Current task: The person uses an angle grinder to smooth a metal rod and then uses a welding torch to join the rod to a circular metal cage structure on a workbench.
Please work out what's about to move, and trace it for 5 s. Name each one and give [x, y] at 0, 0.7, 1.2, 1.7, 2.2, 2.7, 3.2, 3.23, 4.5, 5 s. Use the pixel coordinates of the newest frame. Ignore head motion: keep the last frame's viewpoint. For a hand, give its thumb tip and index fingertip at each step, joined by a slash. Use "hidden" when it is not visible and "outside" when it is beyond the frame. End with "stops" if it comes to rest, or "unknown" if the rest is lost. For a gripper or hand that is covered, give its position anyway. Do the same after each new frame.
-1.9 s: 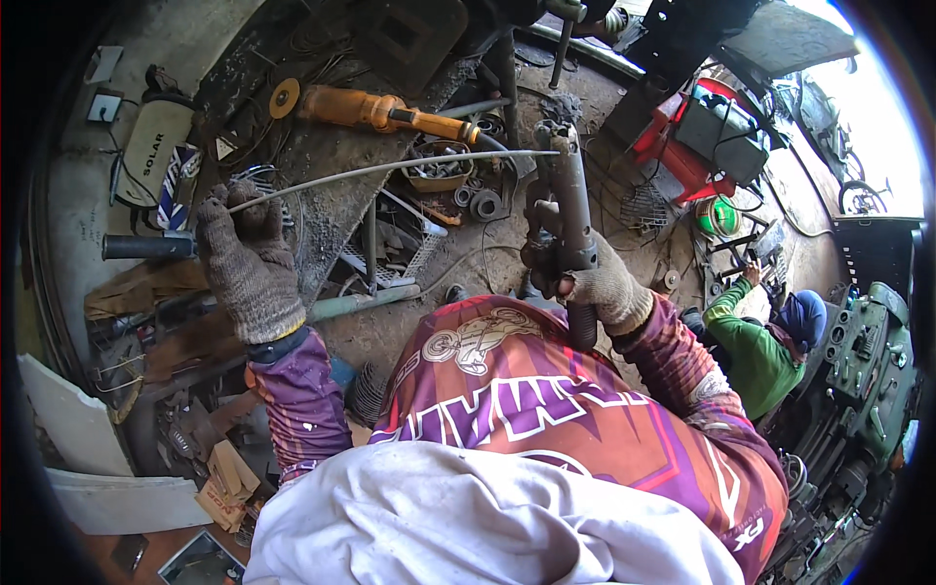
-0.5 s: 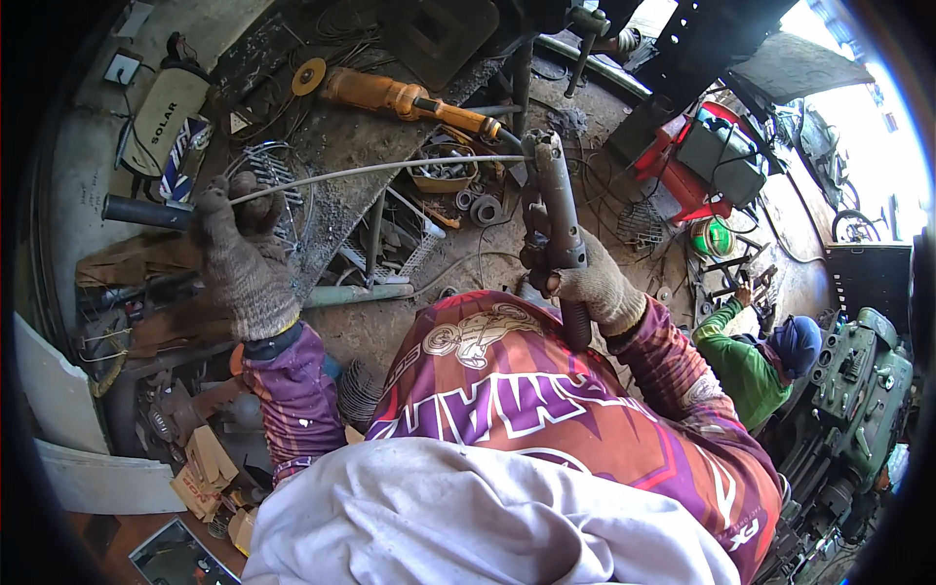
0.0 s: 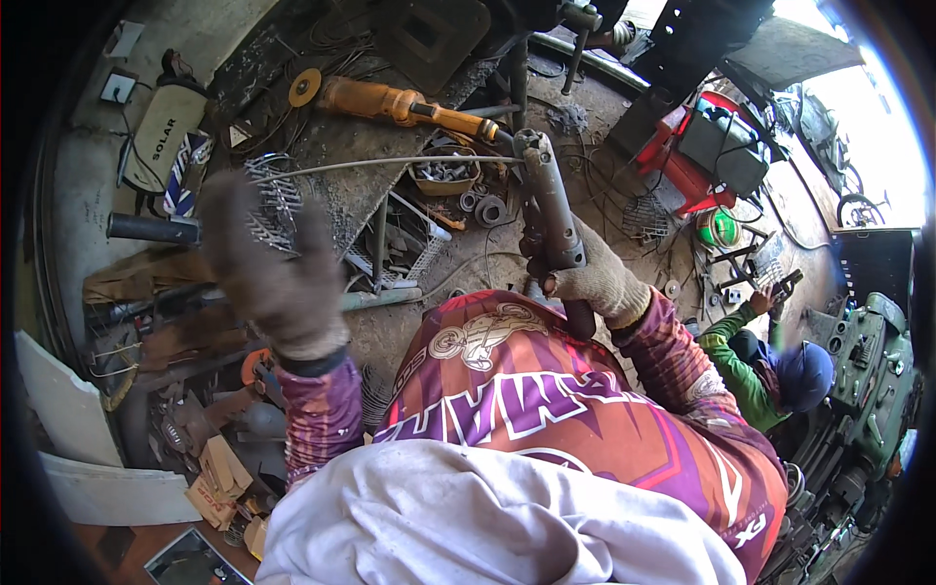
welding electrode holder: [550, 214] [556, 216] [559, 210] [583, 206] [587, 202] [581, 192] [582, 197] [582, 198] [583, 197] [621, 121]
thin welding electrode rod: [383, 161] [355, 217] [362, 201] [499, 157] [475, 165] [458, 157] [467, 147] [467, 148] [456, 153] [479, 37]
left hand: [316, 194]/[246, 168] [485, 188]/[496, 154] [483, 180]/[500, 141] [479, 174]/[479, 144] [450, 187]/[437, 164] [432, 183]/[433, 177] [435, 170]/[433, 164] [435, 168]/[432, 163] [447, 168]/[431, 129] [352, 186]/[313, 139]
right hand: [547, 294]/[527, 216] [548, 293]/[536, 220] [554, 285]/[537, 210] [560, 274]/[571, 193] [564, 268]/[580, 188] [563, 266]/[573, 180] [554, 268]/[562, 197] [555, 268]/[563, 198] [565, 264]/[576, 189] [607, 168]/[602, 131]

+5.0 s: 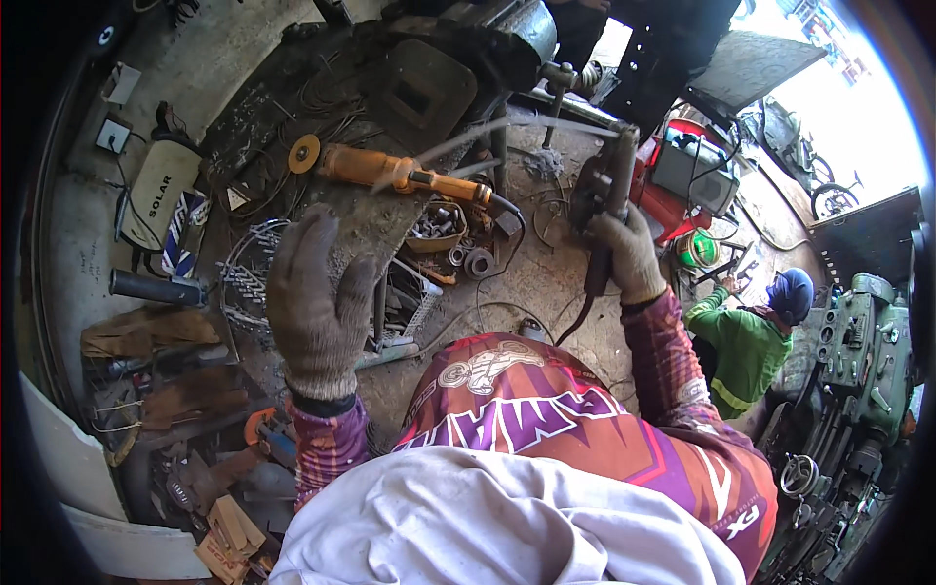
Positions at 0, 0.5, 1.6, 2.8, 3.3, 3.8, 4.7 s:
welding electrode holder: [608, 187] [641, 72] [554, 44] stops
thin welding electrode rod: [490, 126] [589, 10] [658, 24] [651, 19] stops
left hand: [375, 259]/[335, 214] [361, 307]/[343, 288] [393, 387]/[385, 377] [367, 344]/[360, 332] [283, 385]/[271, 375] [305, 388]/[280, 375] [281, 365]/[271, 366]
right hand: [595, 221]/[587, 185] [681, 72]/[645, 61] [579, 28]/[555, 50] [557, 316]/[560, 307] [482, 309]/[485, 295] [390, 298]/[390, 286] [358, 269]/[348, 258]

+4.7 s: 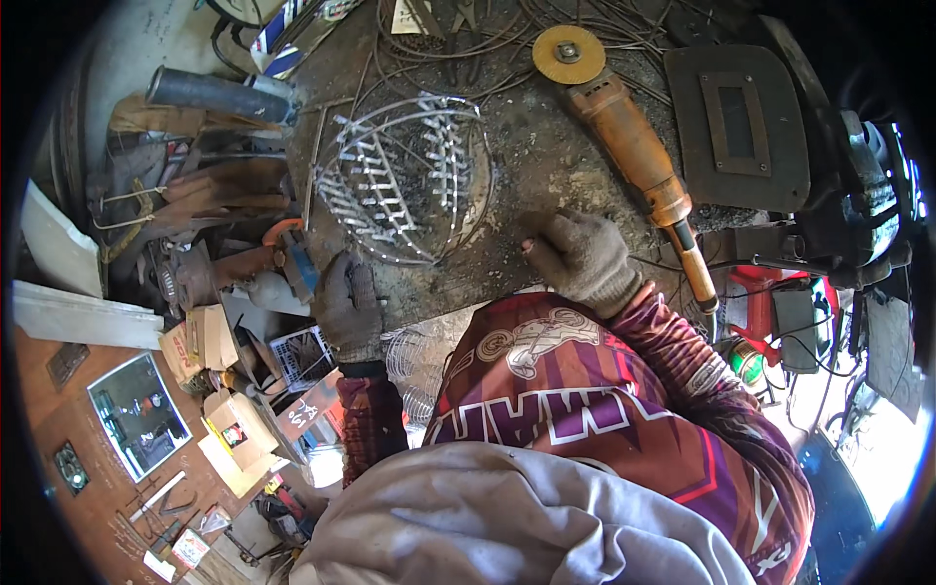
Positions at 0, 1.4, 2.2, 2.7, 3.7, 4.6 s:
left hand: [363, 266]/[347, 256] [365, 264]/[352, 253] [368, 263]/[353, 253] [299, 309]/[292, 298] [299, 277]/[298, 268] [306, 304]/[305, 296]
right hand: [535, 248]/[529, 223] [519, 242]/[524, 217] [529, 238]/[529, 212] [525, 242]/[529, 220] [521, 230]/[523, 204] [522, 232]/[525, 202]

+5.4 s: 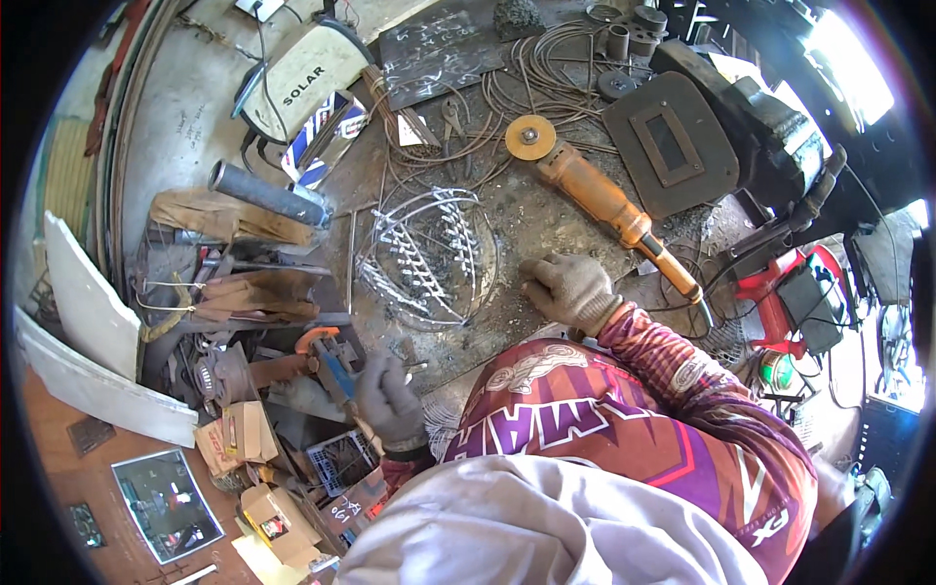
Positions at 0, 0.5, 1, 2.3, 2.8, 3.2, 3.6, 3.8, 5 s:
bunch of curved metal wires: [434, 135] [434, 135] [434, 135] [434, 135] [420, 152] [413, 154] [403, 149] [402, 145] [319, 133]
left hand: [381, 367]/[375, 356] [479, 348]/[472, 331] [488, 342]/[481, 329] [485, 340]/[476, 325] stops
right hand: [531, 288]/[529, 271] [533, 289]/[531, 270] [473, 170]/[468, 153] [438, 66]/[437, 56] [443, 155]/[442, 146] [437, 180]/[448, 151] [429, 184]/[438, 157] [430, 176]/[434, 163] [339, 115]/[347, 118]

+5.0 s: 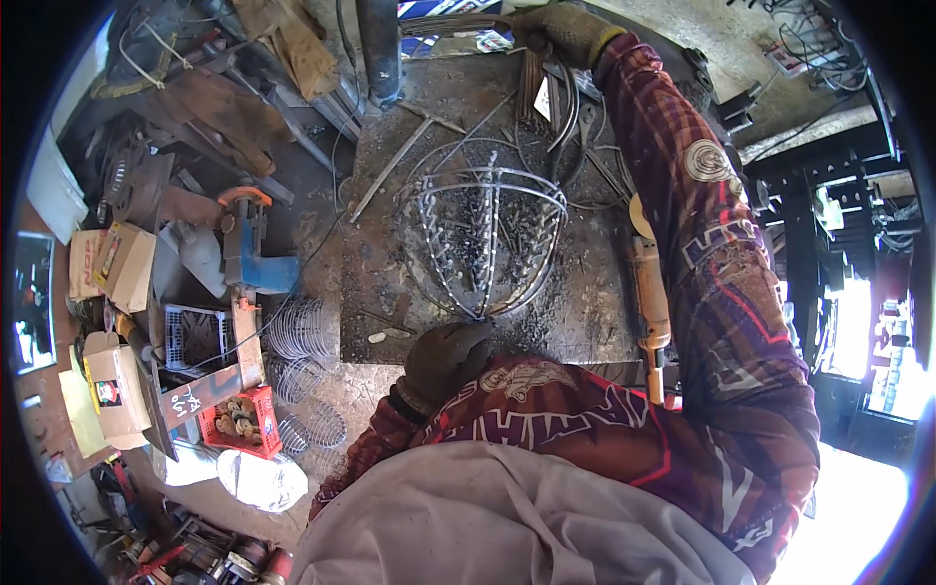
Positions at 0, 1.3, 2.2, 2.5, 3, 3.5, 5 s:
bunch of curved metal wires: [475, 25] [467, 77] stops
left hand: [486, 344]/[488, 322] [472, 342]/[475, 326] [476, 342]/[481, 319] [480, 341]/[481, 317] [482, 339]/[487, 317] [462, 338]/[465, 320] [461, 333]/[463, 320]
right hand: [511, 30]/[510, 38] [586, 198]/[573, 190] [630, 80]/[623, 65] [581, 48]/[576, 47] [581, 36]/[584, 30] [703, 111]/[692, 99] [564, 175]/[552, 167]

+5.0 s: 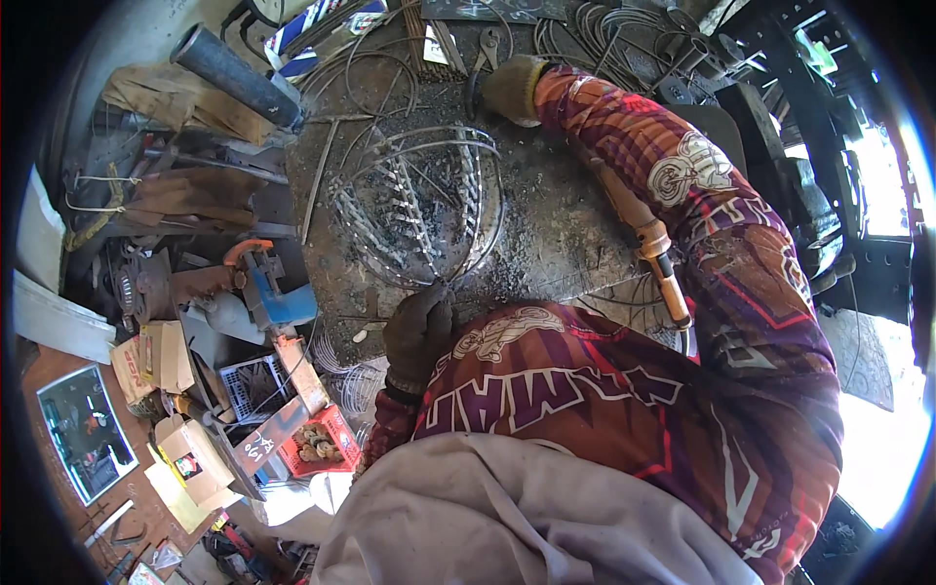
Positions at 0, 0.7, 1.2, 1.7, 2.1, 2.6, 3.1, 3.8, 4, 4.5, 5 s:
single arched metal rod: hidden hidden [544, 27] [533, 8] [370, 23] [348, 179] [405, 161] [404, 163] [405, 163] [409, 158] [403, 103]
left hand: [445, 303]/[439, 290] [446, 300]/[441, 283] [444, 301]/[439, 282] [447, 298]/[442, 281] [447, 298]/[440, 278] [358, 267]/[346, 244] [347, 223]/[335, 209] [312, 262]/[308, 250] [322, 256]/[313, 243] [344, 229]/[331, 219] [320, 220]/[313, 205]
right hand: [506, 105]/[493, 103] [507, 61]/[499, 58] [511, 78]/[513, 75] outside outside [431, 216]/[403, 188] [491, 154]/[492, 128] [530, 179]/[524, 162] [525, 187]/[520, 167] [505, 182]/[505, 166] [518, 142]/[510, 132]

